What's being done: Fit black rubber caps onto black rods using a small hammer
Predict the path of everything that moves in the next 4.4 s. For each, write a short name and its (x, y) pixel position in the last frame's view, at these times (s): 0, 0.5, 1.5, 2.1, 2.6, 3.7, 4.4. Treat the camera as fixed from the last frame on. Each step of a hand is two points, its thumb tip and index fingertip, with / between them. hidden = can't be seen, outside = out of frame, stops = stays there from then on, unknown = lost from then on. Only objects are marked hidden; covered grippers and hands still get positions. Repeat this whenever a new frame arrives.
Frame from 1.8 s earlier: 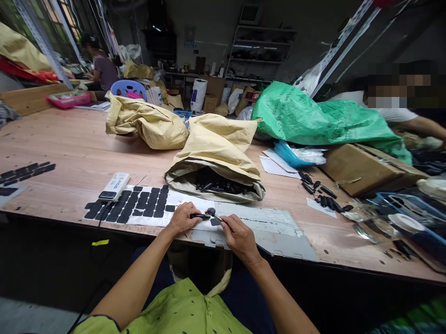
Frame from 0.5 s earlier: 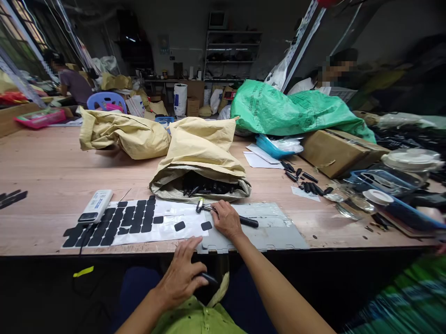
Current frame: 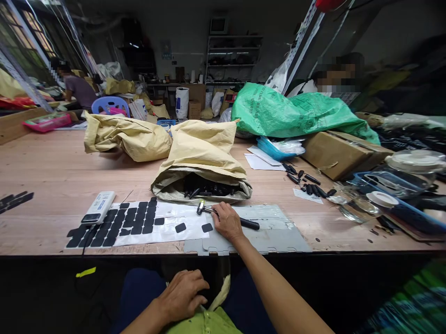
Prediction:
small hammer with black handle: (229, 217) (228, 216) (223, 224) (227, 232) (228, 215) stops
left hand: (205, 294)/(209, 287) (196, 193)/(194, 190) (191, 226)/(191, 222) (190, 226)/(191, 223) (191, 226)/(190, 222) (211, 286)/(208, 280) (190, 189)/(182, 193)
right hand: (215, 212)/(213, 210) (214, 212)/(212, 209) (210, 216)/(203, 211) (211, 224)/(206, 220) (215, 209)/(213, 209) stops

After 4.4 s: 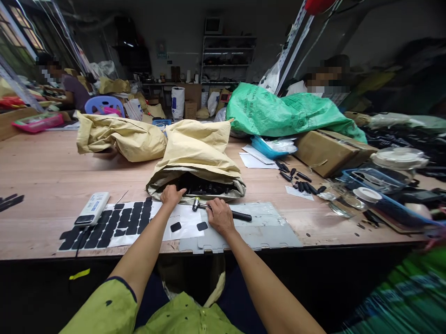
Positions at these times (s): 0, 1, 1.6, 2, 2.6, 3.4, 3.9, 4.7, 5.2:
small hammer with black handle: (222, 212) (223, 216) (218, 232) (223, 233) (221, 217) stops
black rod: hidden (185, 225) (183, 225) (184, 226) (184, 226) (202, 285) hidden hidden hidden
left hand: (185, 189)/(178, 193) (187, 227)/(186, 224) (188, 227)/(185, 224) (187, 228)/(185, 224) (187, 227)/(185, 226) (201, 289)/(198, 283) (194, 211)/(196, 209) (193, 225)/(192, 221) (189, 227)/(188, 222)
right hand: (208, 208)/(207, 206) (208, 210)/(205, 209) (200, 225)/(196, 222) (207, 225)/(203, 221) (207, 213)/(205, 211) stops

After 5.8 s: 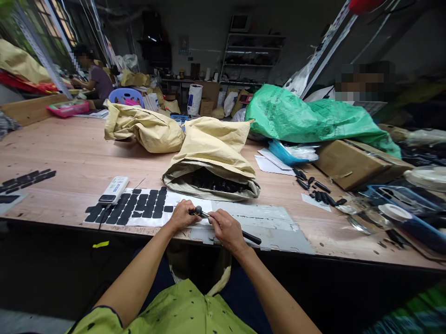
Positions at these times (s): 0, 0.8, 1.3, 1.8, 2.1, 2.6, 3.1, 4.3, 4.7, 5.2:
small hammer with black handle: (228, 225) (235, 211) (235, 211) (233, 209) (234, 210) (234, 209) (235, 209) (229, 221) (234, 220) (233, 211)
black rod: (194, 212) (199, 215) (200, 218) (204, 272) hidden hidden hidden hidden hidden hidden
left hand: (201, 218)/(196, 216) (200, 218)/(199, 214) (202, 223)/(200, 218) (205, 282)/(205, 274) (222, 246)/(222, 244) (196, 180)/(198, 178) (197, 212)/(199, 208) stops
right hand: (211, 216)/(207, 214) (221, 203)/(218, 202) (220, 203)/(219, 202) (220, 203)/(219, 202) (220, 203)/(219, 202) (220, 203)/(219, 201) (220, 203)/(219, 201) (212, 211)/(209, 210) (218, 209)/(216, 208) (218, 204)/(217, 202)

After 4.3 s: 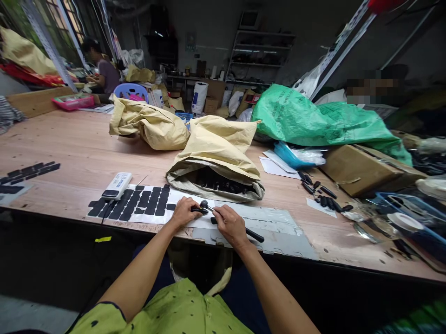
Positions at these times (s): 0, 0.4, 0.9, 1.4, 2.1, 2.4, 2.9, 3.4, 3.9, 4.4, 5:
small hammer with black handle: (232, 222) (237, 221) (235, 211) (236, 210) (234, 211) (235, 211) (235, 210) (235, 210) (235, 215) (232, 221) (235, 213)
black rod: (199, 210) (199, 210) (200, 211) (216, 253) hidden hidden hidden hidden hidden hidden hidden
left hand: (201, 213)/(200, 209) (201, 213)/(200, 209) (200, 214)/(200, 210) (217, 255)/(215, 252) (209, 291)/(213, 276) (205, 185)/(205, 186) (197, 177)/(195, 178) (201, 212)/(201, 209) stops
right hand: (215, 211)/(212, 210) (221, 209)/(218, 208) (221, 204)/(219, 202) (220, 204)/(220, 202) (220, 204)/(220, 202) (220, 204)/(220, 203) (221, 204)/(220, 202) (220, 204)/(220, 202) (221, 205)/(218, 204) (215, 212)/(212, 211) (220, 203)/(218, 202)

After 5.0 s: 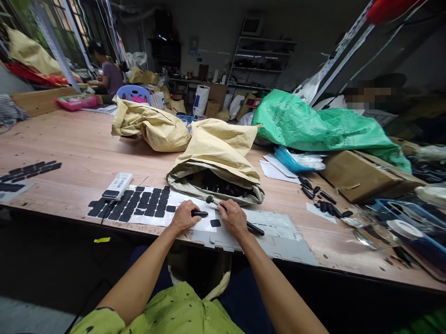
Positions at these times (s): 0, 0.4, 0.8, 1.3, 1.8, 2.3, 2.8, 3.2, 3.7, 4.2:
black rod: (199, 213) (199, 215) (212, 231) hidden hidden hidden hidden hidden hidden hidden
black rod: hidden hidden hidden hidden hidden hidden hidden (190, 193) (187, 200) (197, 211)
left hand: (199, 216)/(200, 213) (199, 219)/(201, 212) (211, 234)/(213, 233) (204, 294)/(205, 284) (203, 177)/(199, 177) (200, 183)/(203, 179) (202, 191)/(203, 182) (193, 196)/(196, 189) (192, 202)/(194, 194) (198, 217)/(199, 209)

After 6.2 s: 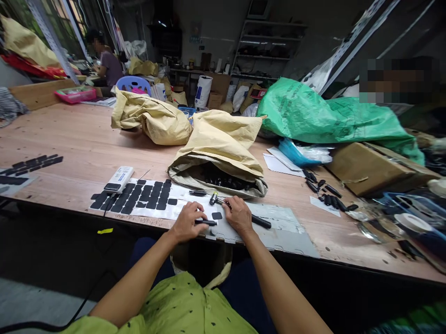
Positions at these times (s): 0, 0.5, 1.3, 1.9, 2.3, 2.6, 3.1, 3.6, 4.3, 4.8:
small hammer with black handle: (240, 212) (240, 211) (240, 211) (239, 211) (231, 213) (235, 214) (236, 209) (232, 207) stops
black rod: (198, 193) (198, 193) (201, 198) (200, 205) (200, 205) (200, 205) (200, 207) (200, 206) hidden hidden
left hand: (206, 226)/(207, 222) (210, 280)/(211, 268) (201, 202)/(200, 199) (202, 210)/(201, 204) (201, 210)/(200, 205) (201, 210)/(201, 205) (200, 210)/(200, 205) (202, 209)/(201, 207) (205, 269)/(208, 263) (203, 173)/(203, 173)
right hand: (225, 203)/(224, 202) (225, 203)/(225, 202) (225, 203)/(224, 202) (224, 200)/(220, 200) (213, 204)/(210, 205) (218, 202)/(215, 203) (221, 198)/(219, 199) stops

